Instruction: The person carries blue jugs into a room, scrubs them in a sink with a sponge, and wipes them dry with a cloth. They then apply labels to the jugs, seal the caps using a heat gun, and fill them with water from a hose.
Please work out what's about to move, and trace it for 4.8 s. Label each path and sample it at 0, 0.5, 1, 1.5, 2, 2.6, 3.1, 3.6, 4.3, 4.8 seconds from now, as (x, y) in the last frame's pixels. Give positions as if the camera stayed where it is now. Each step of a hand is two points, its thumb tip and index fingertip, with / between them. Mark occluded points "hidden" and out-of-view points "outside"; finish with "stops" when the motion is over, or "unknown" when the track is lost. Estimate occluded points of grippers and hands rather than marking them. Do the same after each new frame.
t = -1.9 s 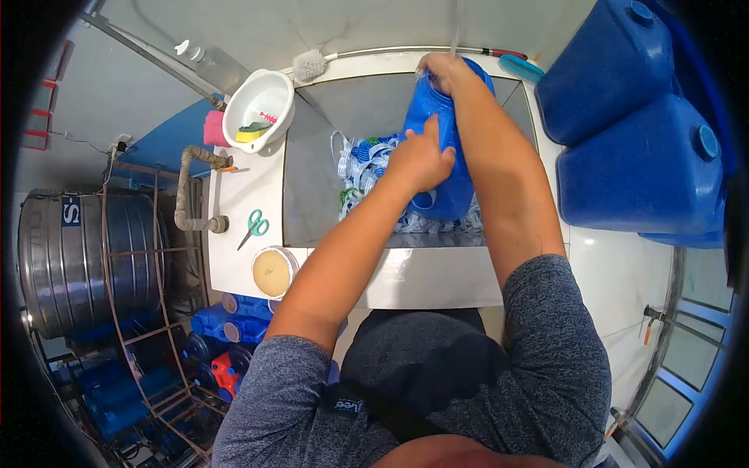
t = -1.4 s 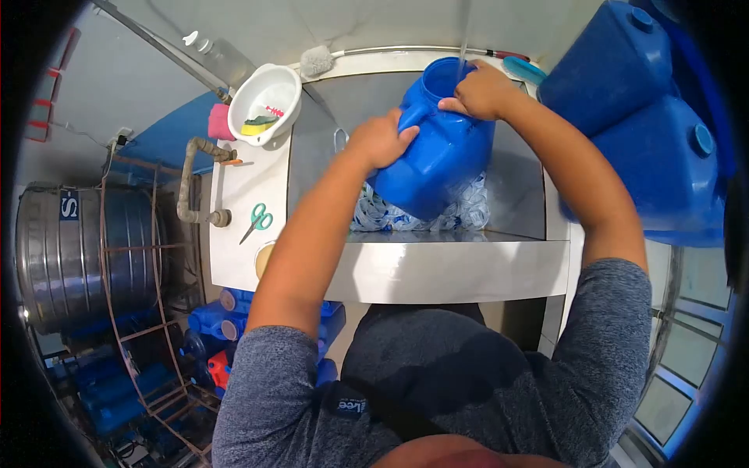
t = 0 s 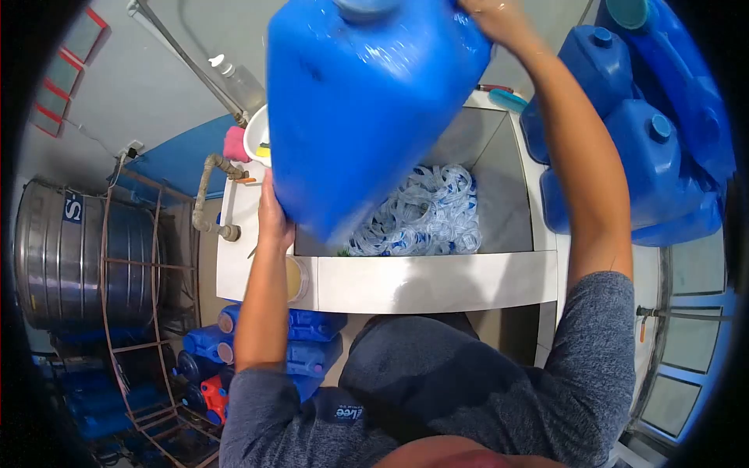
blue plastic water jug: (365, 108) (396, 111) (350, 114) (366, 134) (340, 123) (294, 115) (262, 77) (228, 81) (258, 105) (438, 128)
left hand: (273, 170)/(296, 165) (282, 163)/(304, 155) (216, 188)/(231, 176) (212, 189)/(236, 176) (228, 223)/(223, 166) (199, 206)/(219, 169) (249, 156)/(280, 134) (275, 142)/(298, 119) (262, 165)/(302, 126) (346, 171)/(306, 155)
right hand: (449, 1)/(462, 18) (473, 9)/(482, 21) (447, 125)/(441, 114) (415, 179)/(415, 159) (401, 172)/(396, 159) (480, 215)/(480, 209) (484, 246)/(492, 250) (486, 244)/(493, 249) (500, 246)/(529, 208) (489, 153)/(500, 168)

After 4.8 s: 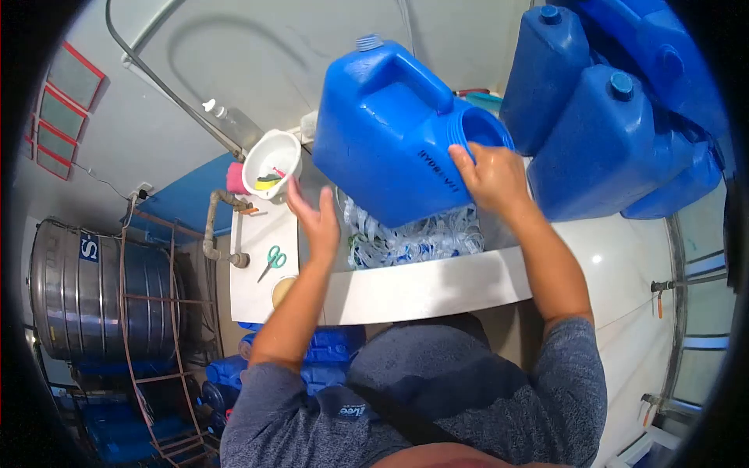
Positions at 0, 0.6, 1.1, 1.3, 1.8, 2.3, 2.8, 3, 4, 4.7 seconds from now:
blue plastic water jug: (398, 138) (420, 187) (424, 184) (424, 182) (425, 181) (422, 179) (410, 183) (404, 184) (421, 192) (441, 165)
left hand: (330, 191)/(294, 181) (413, 166)/(394, 166) (430, 147)/(414, 149) (431, 146)/(415, 147) (437, 160)/(421, 158) (432, 165)/(417, 162) (402, 163)/(387, 157) (396, 155)/(371, 142) (418, 127)/(412, 130) (436, 117)/(428, 124)
right hand: (446, 151)/(465, 164) (406, 118)/(412, 123) (411, 108)/(416, 109) (407, 112)/(416, 112) (414, 127)/(419, 130) (410, 113)/(412, 122) (390, 149)/(406, 146) (382, 117)/(383, 120) (409, 112)/(414, 113) (405, 175)/(390, 158)

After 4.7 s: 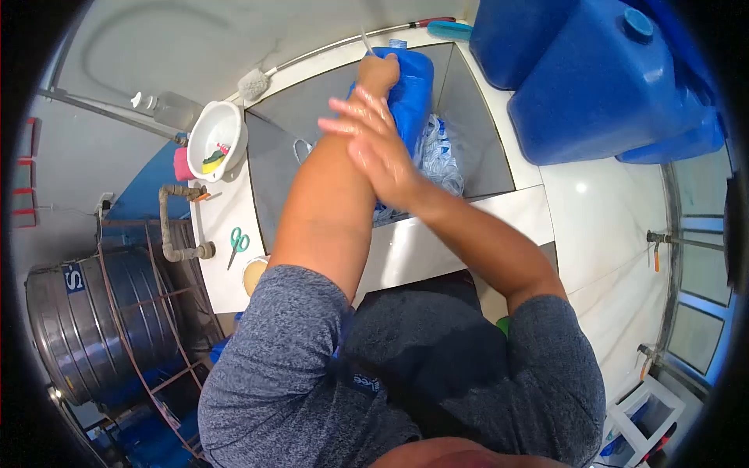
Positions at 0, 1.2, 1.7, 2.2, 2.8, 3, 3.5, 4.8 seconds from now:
blue plastic water jug: (405, 108) (388, 124) (368, 130) (274, 82) (294, 104) (328, 122) (308, 124) (403, 154)
left hand: (392, 54)/(384, 62) (407, 138)/(381, 107) (306, 118)/(308, 110) (225, 174)/(251, 165) (199, 204)/(212, 190) (207, 209)/(228, 192) (213, 205)/(198, 158) (159, 207)/(167, 199)
right hand: (352, 136)/(330, 117) (345, 78)/(355, 84) (361, 76)/(388, 76) outside (416, 65)/(406, 59) (399, 125)/(391, 110) (452, 92)/(450, 93) (445, 149)/(481, 131)

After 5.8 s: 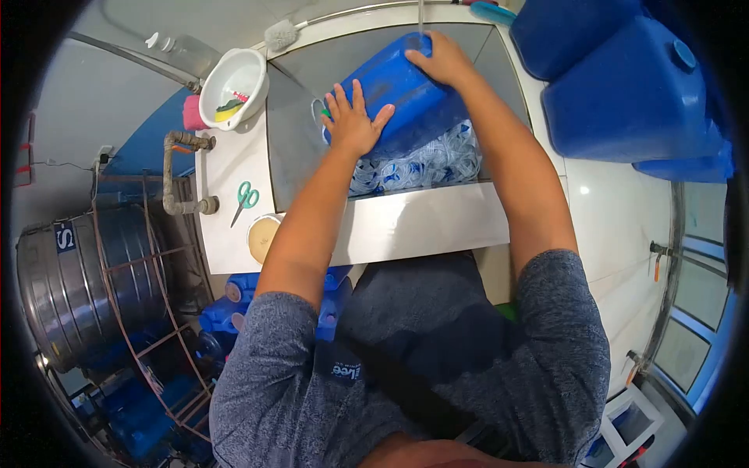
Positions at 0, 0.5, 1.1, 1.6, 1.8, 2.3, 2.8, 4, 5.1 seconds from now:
blue plastic water jug: (400, 99) (409, 84) (411, 85) (420, 76) (411, 83) (423, 75) (426, 77) (428, 75) (422, 78)
teal scrub brush: (493, 13) (482, 9) (424, 30) (355, 80) (432, 26) (398, 58) (388, 92) (379, 79) (454, 43)
right hand: (406, 54)/(427, 31) (486, 7)/outside (418, 36)/(426, 22) (359, 86)/(359, 63) (421, 32)/(427, 18) (392, 69)/(399, 47) (397, 97)/(398, 71) (387, 85)/(386, 64) (450, 54)/(456, 34)

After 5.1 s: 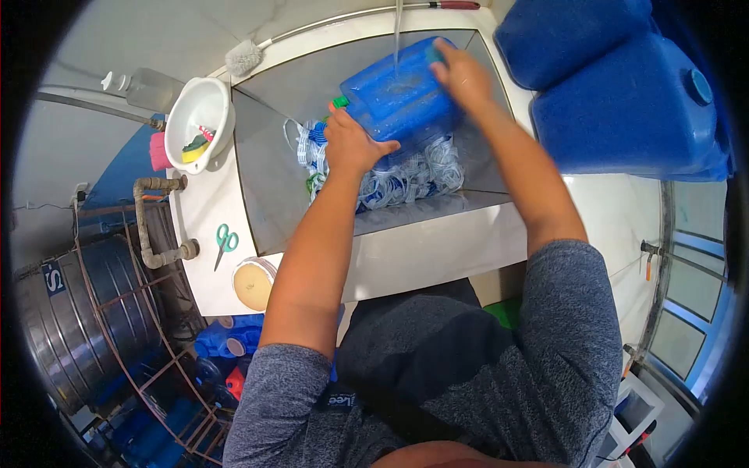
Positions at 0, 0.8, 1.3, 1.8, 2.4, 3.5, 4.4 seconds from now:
blue plastic water jug: (401, 98) (385, 111) (375, 135) (374, 120) (374, 132) (371, 129) (388, 119)
teal scrub brush: (435, 55) (467, 17) stops
left hand: (392, 147)/(336, 108) (372, 173)/(318, 135) (371, 211)/(322, 142) unknown
right hand: (431, 68)/(437, 45) (402, 77)/(426, 38) (377, 106)/(405, 63) (376, 78)/(402, 45) (383, 90)/(414, 57) (374, 85)/(399, 49) (392, 74)/(417, 43)

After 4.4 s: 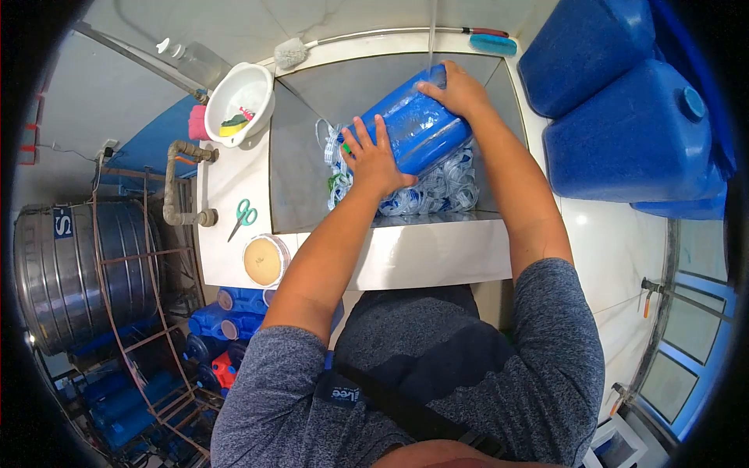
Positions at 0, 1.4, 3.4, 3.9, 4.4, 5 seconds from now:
blue plastic water jug: (412, 126) (388, 138) hidden hidden (341, 160) (400, 118)
left hand: (412, 183)/(373, 116) (392, 195)/(347, 133) unknown
right hand: (420, 87)/(446, 63) (397, 100)/(426, 71) unknown

